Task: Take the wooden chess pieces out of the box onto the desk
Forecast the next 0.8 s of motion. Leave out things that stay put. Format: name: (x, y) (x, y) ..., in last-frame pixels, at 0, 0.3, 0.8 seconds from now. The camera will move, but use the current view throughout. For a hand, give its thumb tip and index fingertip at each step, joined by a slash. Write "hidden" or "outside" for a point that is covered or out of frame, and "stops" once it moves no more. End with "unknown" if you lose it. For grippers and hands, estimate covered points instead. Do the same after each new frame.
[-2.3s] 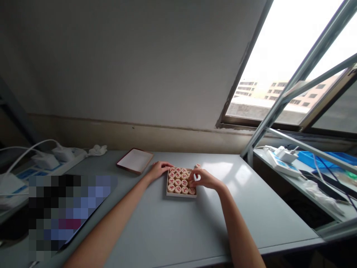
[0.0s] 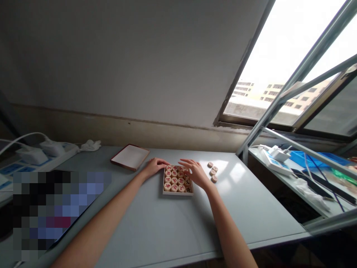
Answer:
round wooden piece with red character: (180, 169) (186, 164) hidden
right hand: (186, 169)/(178, 163) (187, 165)/(185, 161) (189, 171)/(183, 165)

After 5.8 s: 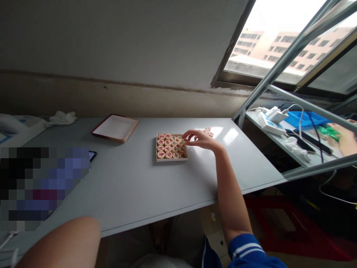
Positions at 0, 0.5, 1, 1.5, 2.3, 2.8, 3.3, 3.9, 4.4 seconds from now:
round wooden piece with red character: (185, 142) (192, 142) (199, 143) (204, 142) (204, 142) (204, 142) (204, 142) (204, 142) hidden
round wooden piece with red character: hidden hidden hidden hidden (166, 143) (167, 141) (191, 131) (203, 131) hidden
round wooden piece with red character: (168, 149) (168, 149) (168, 149) (168, 149) (168, 149) (168, 149) (168, 149) (167, 146) (180, 135)
right hand: (185, 143)/(182, 139) (192, 142)/(190, 142) (199, 140)/(195, 139) (170, 138)/(166, 134) (189, 130)/(185, 125) (170, 145)/(165, 140) (189, 131)/(190, 131) (173, 148)/(163, 144) (179, 138)/(179, 135)

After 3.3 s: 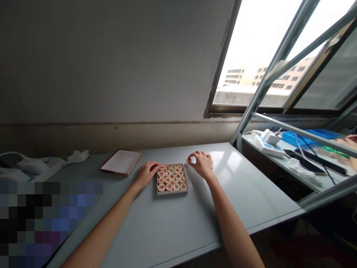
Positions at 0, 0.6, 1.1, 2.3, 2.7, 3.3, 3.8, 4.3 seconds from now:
open box of chess pieces: (172, 180) (172, 180) (172, 180) (172, 180) (175, 184) stops
round wooden piece with red character: (190, 160) (200, 160) hidden hidden hidden hidden hidden hidden
round wooden piece with red character: (168, 179) (168, 178) (180, 165) hidden hidden hidden hidden hidden
round wooden piece with red character: (169, 187) (169, 187) (169, 187) (197, 164) hidden hidden hidden hidden
round wooden piece with red character: (161, 169) (161, 169) (161, 169) (161, 169) (172, 167) (196, 168) hidden hidden
right hand: (188, 160)/(189, 160) (174, 179)/(164, 176) (178, 169)/(179, 165) (197, 163)/(196, 161) (177, 170)/(173, 166) (197, 165)/(195, 166) (201, 161)/(196, 156) (166, 175)/(162, 171)

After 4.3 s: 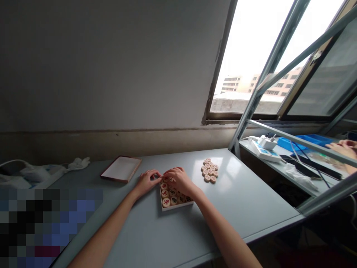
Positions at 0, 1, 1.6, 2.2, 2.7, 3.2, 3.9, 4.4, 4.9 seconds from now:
round wooden piece with red character: (164, 186) (163, 185) (193, 170) (200, 167) (200, 167) hidden hidden hidden hidden
round wooden piece with red character: (165, 194) (165, 194) (165, 194) (161, 192) (164, 188) (197, 167) hidden hidden hidden
round wooden piece with red character: (166, 202) (166, 202) (166, 202) (166, 202) (166, 202) (166, 202) (165, 195) (198, 176) (199, 175)
right hand: (166, 181)/(162, 178) (169, 188)/(159, 183) (193, 168)/(193, 167) (170, 191)/(159, 191) (170, 190)/(166, 186) (199, 171)/(195, 168) (170, 199)/(164, 194) (197, 172)/(194, 172) unknown

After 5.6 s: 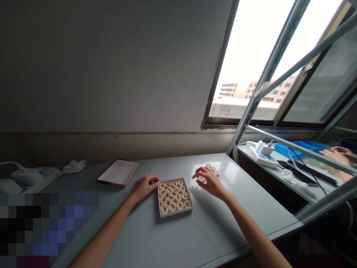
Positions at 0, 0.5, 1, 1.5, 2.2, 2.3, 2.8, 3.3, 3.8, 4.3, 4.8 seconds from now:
round wooden piece with dark character: (180, 183) (176, 181) (177, 183) (189, 174) hidden hidden hidden hidden hidden hidden hidden
round wooden piece with dark character: (182, 189) (182, 189) (182, 189) (182, 189) (177, 191) (178, 190) (191, 181) hidden hidden hidden hidden
round wooden piece with dark character: (185, 196) (185, 196) (185, 196) (185, 196) (185, 196) (185, 196) (185, 196) (176, 195) (181, 183) (192, 186) hidden
round wooden piece with dark character: (187, 204) (187, 204) (187, 204) (187, 204) (187, 204) (187, 204) (187, 204) (187, 204) (187, 204) (187, 204) (169, 206)
right hand: (196, 180)/(192, 179) (176, 183)/(175, 180) (176, 182)/(177, 179) (188, 172)/(187, 172) (176, 194)/(176, 189) (176, 191)/(177, 186) (189, 177)/(190, 176) (178, 194)/(178, 191) (181, 187)/(182, 184) (193, 186)/(194, 185) (177, 204)/(178, 203)

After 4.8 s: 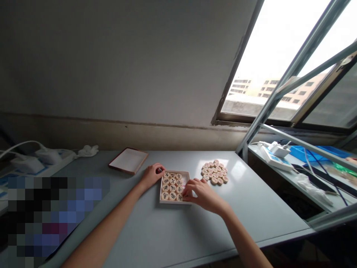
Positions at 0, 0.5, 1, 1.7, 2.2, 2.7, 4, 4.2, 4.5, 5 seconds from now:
round wooden piece with dark character: (186, 197) (206, 186) (211, 183) hidden hidden hidden hidden hidden hidden hidden
round wooden piece with dark character: (178, 176) (178, 176) (178, 176) (179, 175) (191, 168) hidden hidden hidden hidden hidden
right hand: (184, 195)/(185, 195) (203, 184)/(206, 185) (211, 183)/(213, 184) (180, 178)/(178, 173) (192, 169)/(189, 164) (220, 157)/(219, 154) unknown

